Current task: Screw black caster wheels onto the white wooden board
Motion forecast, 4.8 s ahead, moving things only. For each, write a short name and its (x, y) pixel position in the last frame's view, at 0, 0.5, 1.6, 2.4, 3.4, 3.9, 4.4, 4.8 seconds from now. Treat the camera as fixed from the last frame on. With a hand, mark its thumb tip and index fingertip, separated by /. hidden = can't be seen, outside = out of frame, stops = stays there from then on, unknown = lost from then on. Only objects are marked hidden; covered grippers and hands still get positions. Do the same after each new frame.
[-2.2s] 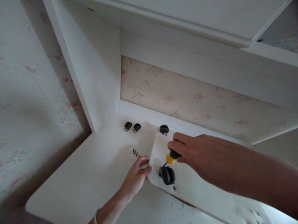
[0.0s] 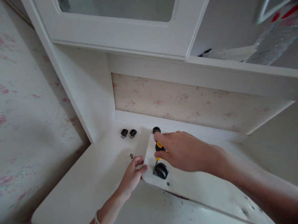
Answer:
left hand: (147, 165)/(145, 159) (148, 165)/(147, 161) (151, 173)/(148, 160) stops
right hand: (158, 151)/(161, 146) (153, 144)/(163, 140) (154, 148)/(162, 149) (156, 145)/(160, 147) (162, 150)/(159, 152) (156, 149)/(156, 147) (156, 152)/(167, 146) (156, 153)/(158, 141)

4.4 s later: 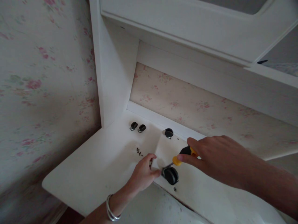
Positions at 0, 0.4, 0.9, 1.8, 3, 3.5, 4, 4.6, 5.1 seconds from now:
yellow and black screwdriver: (177, 161) (178, 161) (185, 161) hidden hidden hidden outside (282, 223) (259, 199)
white wooden board: (205, 189) (205, 189) (205, 189) hidden (199, 180) stops
black caster wheel: (134, 126) (134, 126) (134, 126) (134, 126) hidden (137, 122) (205, 151) (229, 162) (231, 168)
left hand: (159, 173)/(157, 159) (159, 173)/(157, 159) (158, 164)/(156, 157) unknown
right hand: (182, 158)/(191, 154) (182, 159)/(181, 146) (187, 155)/(192, 152) unknown

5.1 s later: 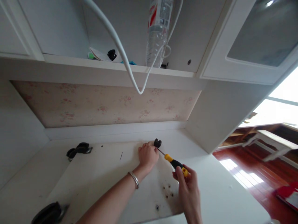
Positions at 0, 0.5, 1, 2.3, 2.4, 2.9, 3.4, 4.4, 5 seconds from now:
yellow and black screwdriver: (169, 159) (169, 158) (170, 158) (167, 153) (168, 153) (177, 159) (178, 160) (179, 156) (176, 151)
left hand: (155, 148)/(156, 151) (156, 149)/(154, 152) (155, 150)/(154, 152) (154, 153)/(155, 155) (155, 153)/(156, 156) (154, 151)/(153, 154) (155, 150)/(154, 154) (154, 150)/(153, 153) (149, 151)/(152, 152)
right hand: (178, 168)/(182, 167) (178, 167)/(181, 166) (181, 168)/(183, 166) (177, 160)/(179, 159) (178, 159)/(180, 158) (190, 166)/(192, 165) (192, 167)/(193, 166) (192, 162)/(194, 162) (187, 151)/(188, 150)

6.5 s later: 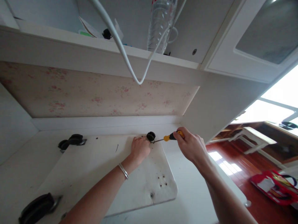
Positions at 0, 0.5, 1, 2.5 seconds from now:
left hand: (150, 146)/(149, 145) (151, 146)/(148, 145) (151, 146)/(149, 145) (136, 154)/(144, 154)

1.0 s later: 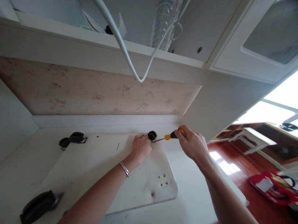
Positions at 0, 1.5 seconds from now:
left hand: (151, 145)/(149, 144) (137, 153)/(145, 154)

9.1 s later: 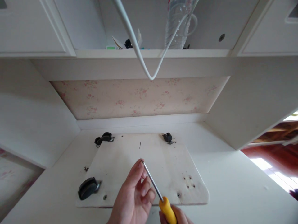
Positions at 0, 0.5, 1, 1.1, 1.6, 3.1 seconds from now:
yellow and black screwdriver: hidden hidden hidden (229, 166) (230, 169) (194, 134)
black caster wheel: (168, 138) (168, 138) (169, 136) (169, 137) (171, 134) (175, 136)
small dark screw: (142, 161) (176, 150) (207, 141) (212, 140) (209, 142) (179, 140)
left hand: (143, 162)/(142, 166) (163, 154)/(163, 156) (171, 145)/(171, 148) (171, 145)/(171, 148) (169, 142)/(171, 144) (170, 144)/(172, 145)

